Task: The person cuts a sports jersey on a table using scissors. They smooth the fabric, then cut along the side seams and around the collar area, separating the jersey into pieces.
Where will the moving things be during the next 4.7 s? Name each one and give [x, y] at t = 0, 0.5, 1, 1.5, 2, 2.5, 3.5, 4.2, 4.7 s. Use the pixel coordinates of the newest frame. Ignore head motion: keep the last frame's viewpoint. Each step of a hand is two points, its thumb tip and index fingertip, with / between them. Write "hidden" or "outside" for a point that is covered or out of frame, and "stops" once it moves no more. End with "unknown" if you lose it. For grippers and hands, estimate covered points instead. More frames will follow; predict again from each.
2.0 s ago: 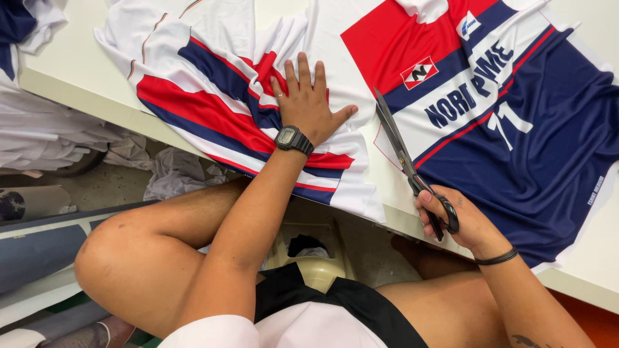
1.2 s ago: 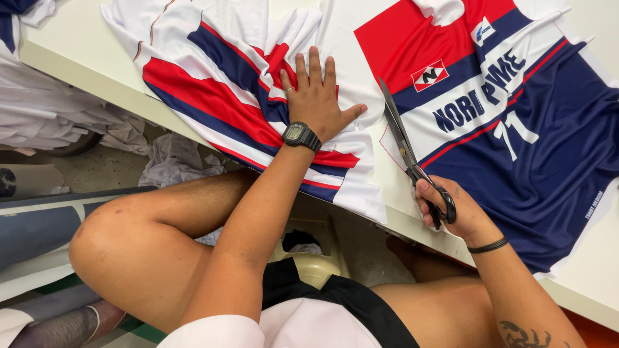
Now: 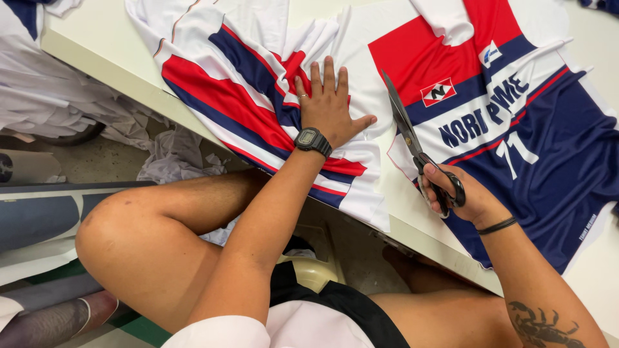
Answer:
black tailor scissors: [415, 148] [411, 148] [409, 140] [403, 120] [403, 119] [403, 105] [385, 76] [378, 51] [474, 159]
red, white and navy NORD PRIME 71 jersey panel: [499, 132] [499, 132] [499, 132] [499, 132] [499, 132] [499, 132] [499, 132] [499, 132] [501, 114]
white fabric piece with red and navy stripes: [264, 102] [264, 102] [264, 102] [264, 102] [264, 102] [264, 102] [264, 102] [264, 102] [245, 79]
right hand: [427, 165]/[426, 187] [421, 164]/[427, 185] [419, 157]/[422, 180] [418, 134]/[416, 159] [413, 137]/[421, 158] [419, 120]/[419, 146] [400, 86]/[399, 117] [387, 57]/[392, 91] [466, 193]/[498, 182]

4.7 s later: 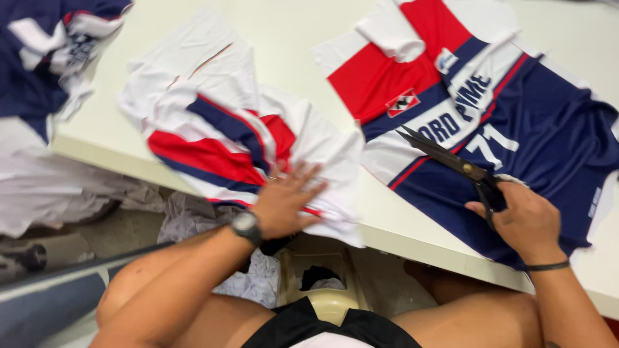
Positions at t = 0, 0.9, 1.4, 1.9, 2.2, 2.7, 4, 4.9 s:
black tailor scissors: [466, 169] [569, 194] [528, 181] [486, 168] [461, 161] [433, 252] [378, 239] [379, 233]
red, white and navy NORD PRIME 71 jersey panel: [476, 126] [478, 145] [502, 109] [423, 132] [347, 155] stops
white fabric piece with red and navy stripes: [242, 145] [119, 142] stops
left hand: [316, 213]/[319, 174] [317, 158]/[290, 154] [391, 84]/[383, 44] unknown
right hand: [467, 203]/[496, 187] [533, 229]/[567, 235] unknown

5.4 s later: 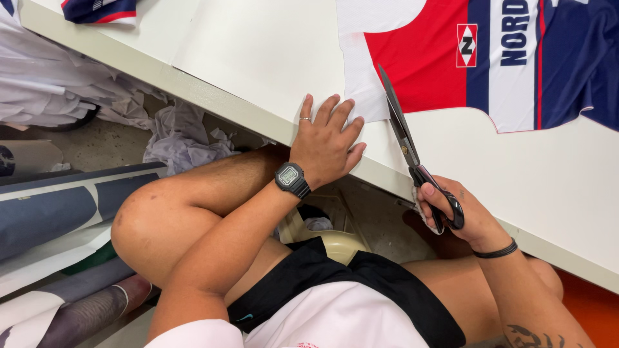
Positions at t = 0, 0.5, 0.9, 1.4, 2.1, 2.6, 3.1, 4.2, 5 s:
black tailor scissors: [409, 152] [407, 153] [408, 150] [403, 128] [397, 127] [398, 108] [391, 97] [516, 40] outside
red, white and navy NORD PRIME 71 jersey panel: [513, 60] [513, 60] [513, 60] [513, 60] [513, 60] [513, 60] [513, 60] outside outside
left hand: [360, 146]/[358, 120] [360, 146]/[358, 120] [360, 147]/[357, 120] [361, 147]/[357, 120] [361, 145]/[356, 119] [361, 144]/[357, 117] [359, 142]/[355, 115] [351, 90]/[343, 69] outside
right hand: [425, 182]/[420, 201] [415, 183]/[421, 202] [421, 176]/[420, 197] [417, 153]/[414, 176] [404, 155]/[410, 175] [413, 128]/[411, 155] [404, 124]/[408, 146] [512, 94]/[546, 67] [551, 123]/[598, 120]

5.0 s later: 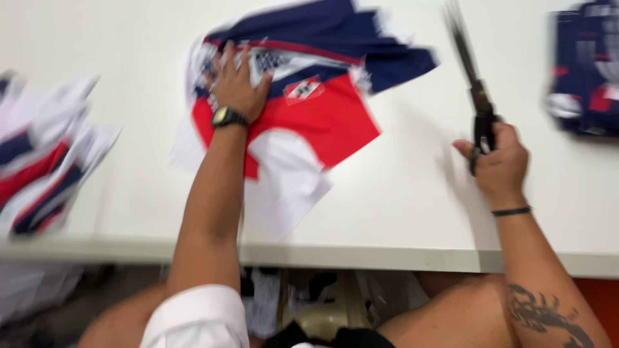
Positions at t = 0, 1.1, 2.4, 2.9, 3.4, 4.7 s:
black tailor scissors: [481, 99] [393, 247] [382, 275] [373, 260] [372, 260] [375, 243]
red, white and navy NORD PRIME 71 jersey panel: [290, 72] [285, 165] [263, 198] stops
left hand: [274, 80]/[250, 53] [328, 197]/[321, 173] [337, 215]/[308, 179] [336, 215]/[307, 179] [336, 215]/[307, 179] [333, 212]/[300, 177]
right hand: [453, 144]/[486, 127] [402, 294]/[398, 288] [391, 314]/[389, 319] [380, 297]/[381, 307] [378, 294]/[387, 312] [389, 271]/[395, 290]

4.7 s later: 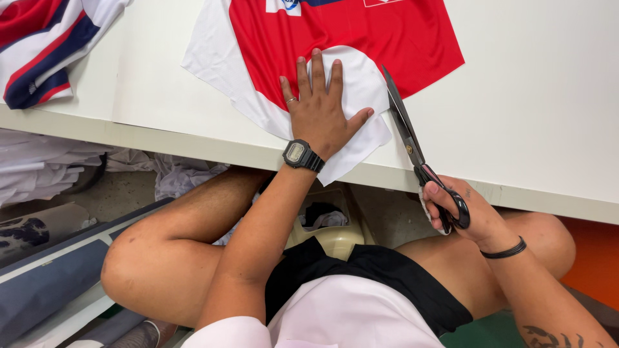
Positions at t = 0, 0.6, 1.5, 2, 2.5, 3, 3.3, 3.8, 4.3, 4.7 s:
black tailor scissors: [414, 151] [422, 144] [426, 121] [431, 118] [430, 107] [435, 94] [461, 98] outside [489, 1] [442, 72]
red, white and navy NORD PRIME 71 jersey panel: [343, 24] [343, 24] [343, 24] [343, 24] [343, 24] [343, 24] [343, 24] outside outside [441, 26]
left hand: [368, 112]/[334, 62] [368, 111]/[333, 63] [368, 112]/[332, 60] [368, 113]/[333, 63] [368, 114]/[332, 62] [366, 113]/[331, 61] [367, 114]/[332, 61] [314, 20]/[270, 0] [292, 47]/[301, 18] [325, 212]/[333, 151]
right hand: [426, 182]/[426, 203] [434, 177]/[449, 196] [442, 153]/[460, 169] [444, 151]/[467, 162] [450, 136]/[472, 146] [454, 124]/[483, 130] [478, 122]/[501, 125] [409, 23]/outside [447, 67]/[477, 57] [421, 135]/[458, 122]

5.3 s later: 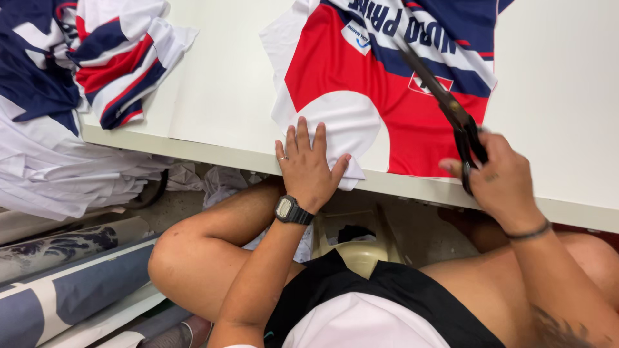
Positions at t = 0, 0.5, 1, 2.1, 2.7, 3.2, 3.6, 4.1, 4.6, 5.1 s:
black tailor scissors: [452, 106] [433, 211] [429, 194] [433, 178] [444, 169] [440, 161] [438, 153] [439, 148] [445, 141] [440, 146]
red, white and navy NORD PRIME 71 jersey panel: [401, 58] [396, 79] [354, 98] [354, 98] [354, 98] [354, 98] [354, 98] [354, 98] [354, 98] [398, 63]
left hand: [344, 158]/[318, 125] [360, 144]/[326, 108] [367, 144]/[331, 102] [367, 141]/[331, 102] [368, 142]/[331, 102] [365, 145]/[331, 103] [366, 145]/[330, 103] [365, 145]/[330, 102] [364, 143]/[328, 103] [344, 73]/[320, 45]
right hand: [445, 167]/[474, 148] [445, 262]/[444, 265] [440, 229]/[445, 238] [443, 213]/[462, 225] [453, 205]/[479, 215] [455, 192]/[484, 202] [453, 185]/[485, 195] [457, 181]/[489, 187] [467, 169]/[493, 173] [464, 170]/[497, 180]

